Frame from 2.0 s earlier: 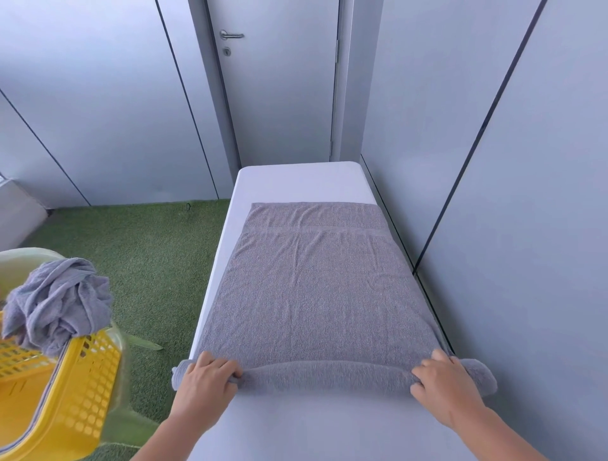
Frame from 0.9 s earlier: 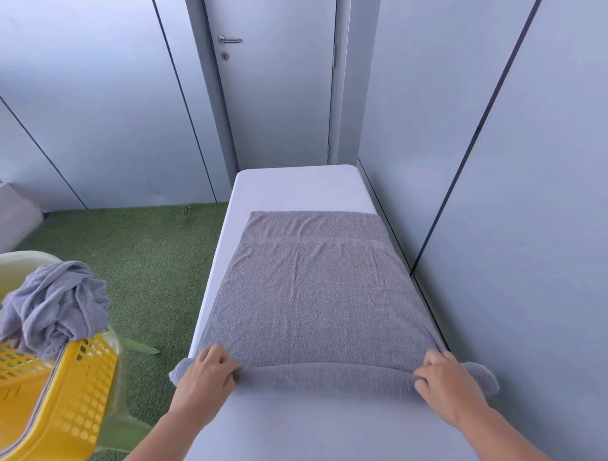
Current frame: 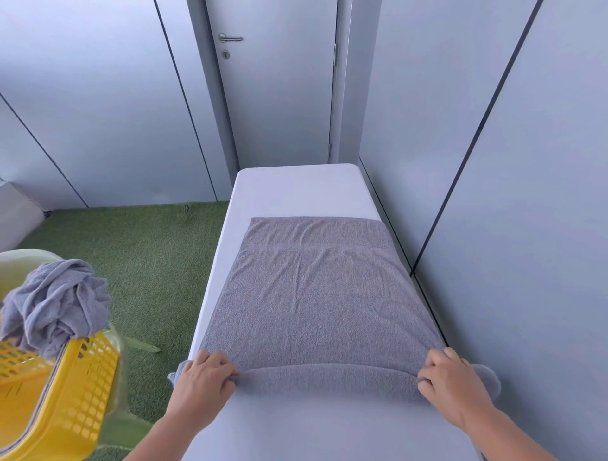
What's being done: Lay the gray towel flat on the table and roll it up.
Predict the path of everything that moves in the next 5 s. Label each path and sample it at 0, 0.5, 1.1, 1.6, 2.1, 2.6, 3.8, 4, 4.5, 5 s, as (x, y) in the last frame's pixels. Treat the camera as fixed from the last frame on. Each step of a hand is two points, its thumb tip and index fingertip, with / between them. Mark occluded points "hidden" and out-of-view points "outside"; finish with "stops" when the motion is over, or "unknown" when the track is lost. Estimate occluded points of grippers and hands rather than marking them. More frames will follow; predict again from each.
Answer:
gray towel: (323, 312) (323, 309) (322, 312) (322, 311) (326, 315) (326, 323) (324, 342) (324, 347) (329, 364) (325, 369)
left hand: (226, 386)/(231, 384) (226, 403)/(235, 375) (223, 370)/(230, 369) (221, 399)/(231, 374) (222, 371)/(229, 351) (276, 342)/(271, 320) (250, 460)/(245, 430) outside/(247, 449) outside (291, 422)/(285, 386)
right hand: (429, 395)/(434, 399) (434, 411)/(425, 390) (434, 387)/(421, 372) (426, 395)/(428, 393) (427, 379)/(418, 366) (369, 346)/(380, 323) (386, 446)/(379, 417) outside/(388, 439) outside/(384, 443) (362, 401)/(365, 361)

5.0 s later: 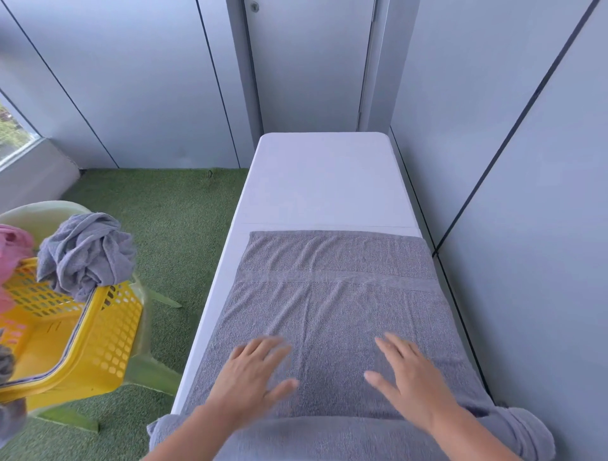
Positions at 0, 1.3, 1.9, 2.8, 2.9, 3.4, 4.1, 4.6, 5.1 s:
gray towel: (337, 344) (337, 344) (328, 331) (324, 337) (323, 339) (324, 333) (323, 320) (324, 338) (326, 343)
left hand: (297, 382)/(293, 348) (285, 260)/(281, 239) (276, 257)/(268, 236) (258, 291)/(253, 272) (259, 303)/(252, 282) (264, 280)/(256, 259) (267, 253)/(251, 233) (332, 308)/(327, 284) (297, 323)/(288, 294)
right hand: (369, 371)/(376, 334) (385, 265)/(402, 245) (370, 256)/(386, 237) (384, 291)/(395, 268) (388, 295)/(399, 272) (384, 276)/(395, 253) (382, 252)/(396, 233) (323, 319)/(328, 294) (356, 332)/(364, 302)

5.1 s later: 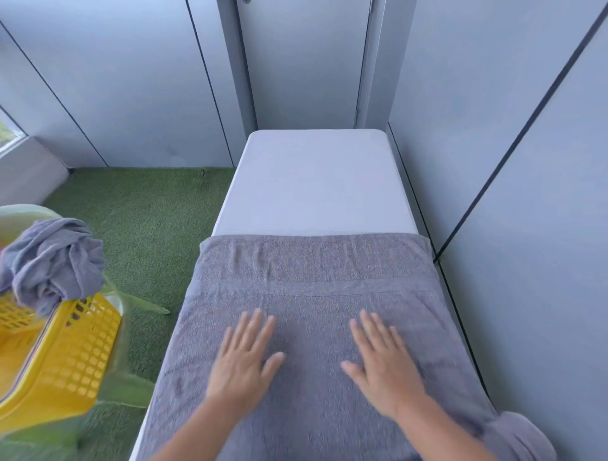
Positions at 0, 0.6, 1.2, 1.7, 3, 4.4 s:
gray towel: (318, 356) (319, 388) (317, 387) (316, 382) (318, 358) (317, 366)
left hand: (278, 350)/(269, 315) (207, 385)/(195, 347) outside outside (209, 460)/(205, 445) (224, 437)/(229, 429)
right hand: (346, 359)/(356, 323) (418, 382)/(428, 341) outside outside outside/(446, 434) (413, 439)/(408, 434)

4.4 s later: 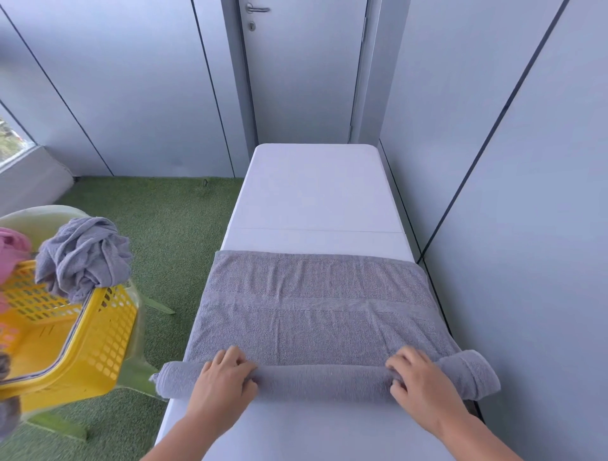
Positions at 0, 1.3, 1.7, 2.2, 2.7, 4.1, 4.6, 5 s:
left hand: (247, 385)/(250, 381) (251, 404)/(251, 374) (242, 390)/(249, 375) (247, 397)/(251, 364) (238, 371)/(245, 362) (241, 380)/(250, 351) (235, 355)/(246, 341) (241, 384)/(250, 348)
right hand: (397, 384)/(394, 381) (416, 400)/(403, 370) (415, 378)/(413, 377) (417, 407)/(407, 371) (416, 376)/(415, 373) (415, 384)/(411, 367) (413, 363)/(408, 355) (408, 383)/(403, 364)

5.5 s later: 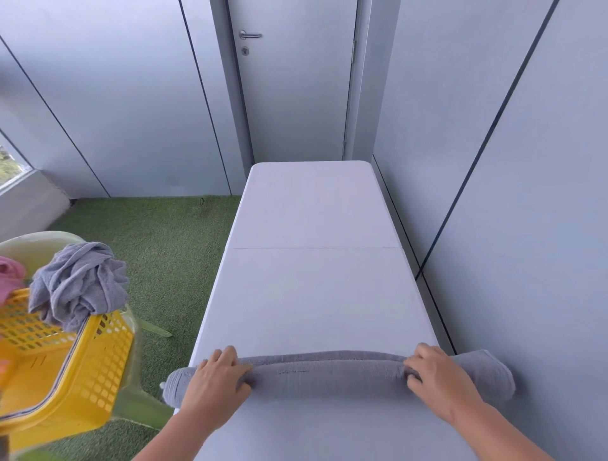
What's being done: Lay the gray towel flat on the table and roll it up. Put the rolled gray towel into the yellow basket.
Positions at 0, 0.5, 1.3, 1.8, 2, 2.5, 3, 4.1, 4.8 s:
gray towel: (334, 376) (333, 373) (332, 357) (334, 356) (329, 334) (320, 301) (327, 326) (265, 270) outside
left hand: (241, 388)/(242, 385) (245, 407)/(250, 379) (308, 387)/(309, 342) (229, 392)/(238, 352) (241, 353)/(240, 326) (307, 317)/(289, 315) (327, 344)/(326, 327) (233, 312)/(223, 248) outside
right hand: (413, 375)/(413, 381) (412, 402)/(412, 393) (350, 386)/(350, 352) (438, 388)/(422, 349) (413, 351)/(406, 321) (327, 333)/(349, 302) (335, 359)/(322, 317) (315, 280)/(288, 227) outside

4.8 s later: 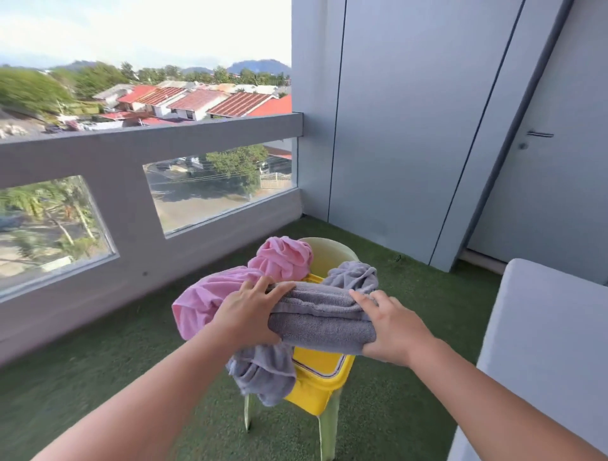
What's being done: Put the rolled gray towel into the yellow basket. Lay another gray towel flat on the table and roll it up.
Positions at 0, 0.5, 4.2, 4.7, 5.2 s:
gray towel: (321, 317) (304, 282) (293, 292) (293, 292) hidden
gray towel: (261, 371) (261, 371) (290, 326) (302, 286) (313, 256)
left hand: (279, 342)/(294, 282) (275, 291)/(286, 252) (293, 322)/(285, 328) (295, 301)/(292, 299) (317, 286)/(324, 275)
right hand: (360, 344)/(352, 287) (330, 302)/(330, 260) (297, 330)/(296, 334) unknown

